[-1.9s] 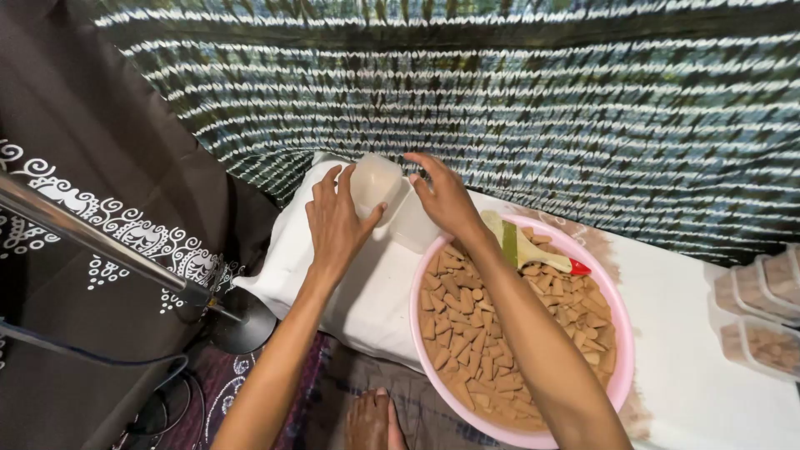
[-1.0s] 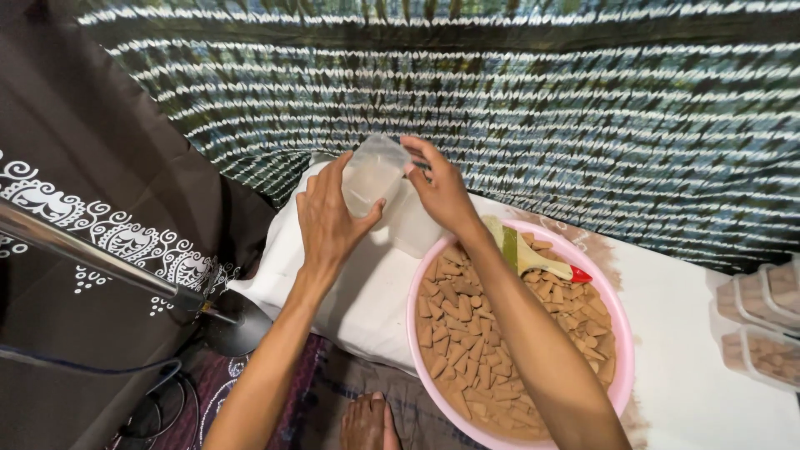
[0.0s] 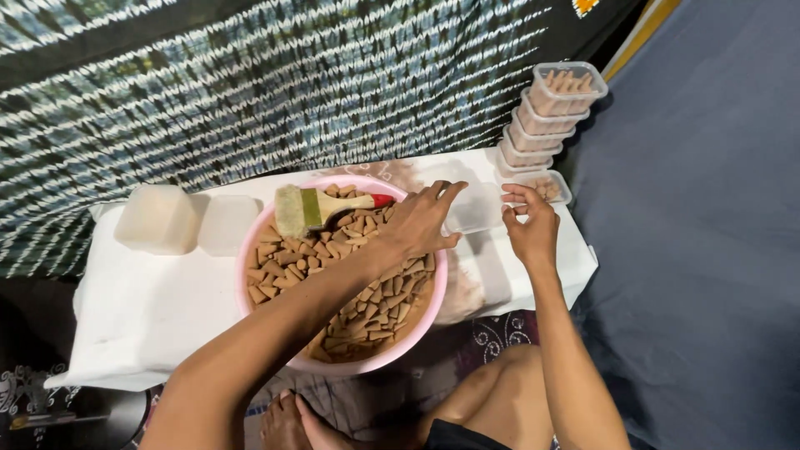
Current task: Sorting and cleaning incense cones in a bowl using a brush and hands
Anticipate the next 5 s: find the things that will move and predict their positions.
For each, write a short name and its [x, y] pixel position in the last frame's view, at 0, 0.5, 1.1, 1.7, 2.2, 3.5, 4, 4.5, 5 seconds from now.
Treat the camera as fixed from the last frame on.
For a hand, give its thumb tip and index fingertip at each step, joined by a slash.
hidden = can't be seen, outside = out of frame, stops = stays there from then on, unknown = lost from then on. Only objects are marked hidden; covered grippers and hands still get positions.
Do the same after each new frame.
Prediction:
clear empty plastic container: [475, 209] [481, 221] [466, 224] stops
wide paintbrush with red-tipped wooden handle: [325, 206] [325, 206] [325, 206] [323, 207] [327, 191] [426, 187] [426, 195] [414, 194] [409, 198]
left hand: [455, 239]/[463, 186] [461, 246]/[467, 199] [418, 214]/[426, 176] [298, 243]/[291, 192] [278, 197]/[282, 173] [335, 233]/[337, 234] [352, 248]/[344, 247] [337, 232]/[335, 220] [324, 223]/[324, 210]
right hand: [509, 209]/[506, 188] [512, 223]/[508, 206] [493, 199]/[492, 184] [338, 215]/[323, 199] [339, 200]/[329, 185] [384, 179]/[406, 190] [397, 209]/[416, 209] [371, 208]/[383, 200] [371, 221]/[378, 218]

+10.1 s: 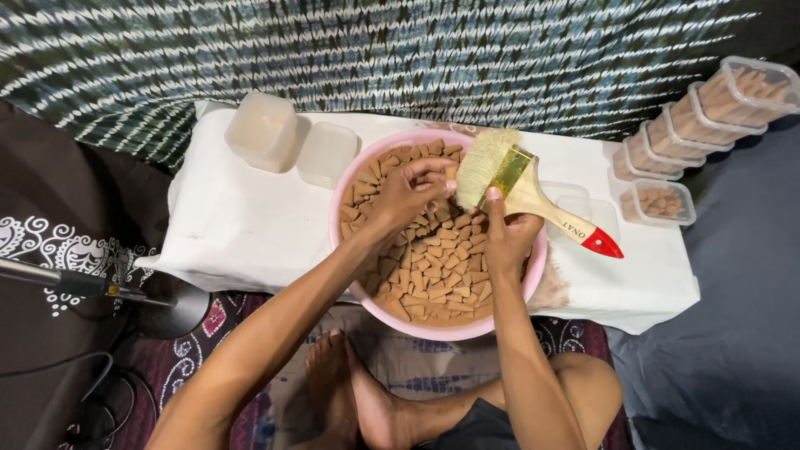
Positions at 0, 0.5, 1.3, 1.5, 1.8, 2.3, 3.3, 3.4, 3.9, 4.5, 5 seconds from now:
right hand: [501, 186]/[502, 180] [499, 189]/[502, 189] [497, 182]/[508, 175] [501, 189]/[506, 188] [510, 175]/[508, 182] [516, 182]/[513, 188] [508, 181]/[508, 189] [516, 177]/[513, 184] [512, 181]/[512, 186] [498, 179]/[502, 183] [498, 175]/[500, 182]

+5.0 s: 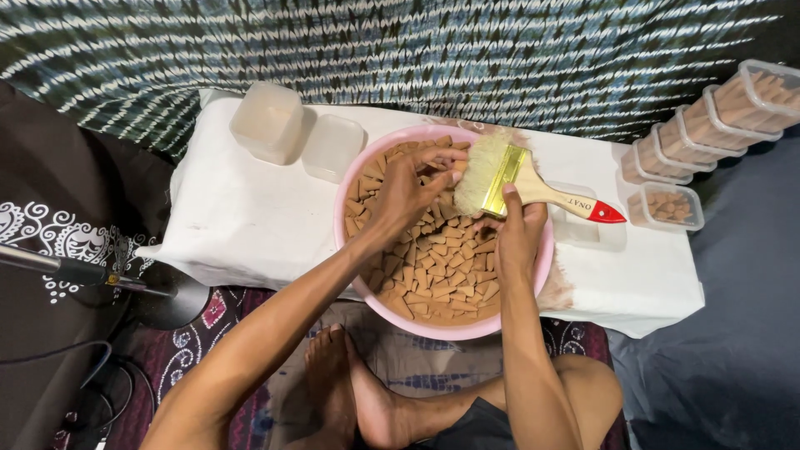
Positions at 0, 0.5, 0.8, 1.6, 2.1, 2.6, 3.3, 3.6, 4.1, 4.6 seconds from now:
left hand: [463, 178]/[471, 154] [452, 168]/[457, 147] [464, 186]/[466, 166] [449, 167]/[450, 148] [451, 172]/[453, 161] [451, 161]/[449, 157] [453, 162]/[452, 160] [454, 165]/[454, 157] [459, 171]/[464, 156] [464, 174]/[466, 158]
right hand: [509, 174]/[511, 182] [503, 178]/[506, 178] [523, 180]/[525, 177] [509, 186]/[527, 171] [511, 190]/[534, 172] [505, 193]/[529, 171] [509, 188]/[534, 166] stops

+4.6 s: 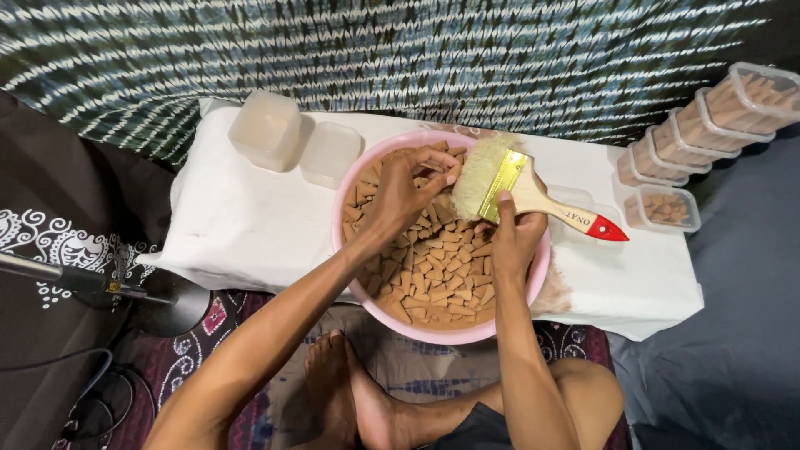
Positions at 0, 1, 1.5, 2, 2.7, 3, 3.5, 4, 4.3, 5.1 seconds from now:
right hand: [506, 192]/[531, 171] [517, 186]/[533, 167] [517, 186]/[531, 172] [509, 188]/[534, 164] [504, 204]/[517, 188] [510, 191]/[534, 168] [502, 195]/[517, 176] [508, 192]/[526, 172] [504, 194]/[522, 175] [508, 189]/[529, 169]

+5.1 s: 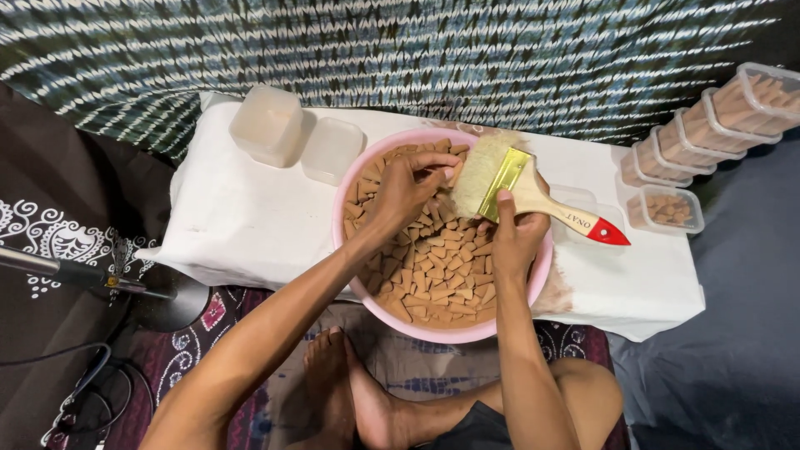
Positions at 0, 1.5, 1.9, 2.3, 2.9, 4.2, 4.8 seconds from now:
wide paintbrush with red-tipped wooden handle: [528, 194] [548, 197] [687, 204] [690, 210] [689, 211] [607, 187] [546, 191]
brown incense cone: [455, 170] [478, 165] [554, 184] [613, 201] hidden hidden hidden
left hand: [454, 176]/[461, 164] [472, 170]/[465, 149] [542, 190]/[551, 179] [591, 206]/[599, 206] [590, 222]/[588, 218] [459, 191]/[465, 189] [453, 197]/[446, 191]
right hand: [512, 189]/[534, 169] [523, 201]/[537, 195] [666, 193]/[689, 180] [680, 202]/[687, 192] [691, 207]/[685, 198] [598, 176]/[602, 172] [520, 182]/[532, 180]

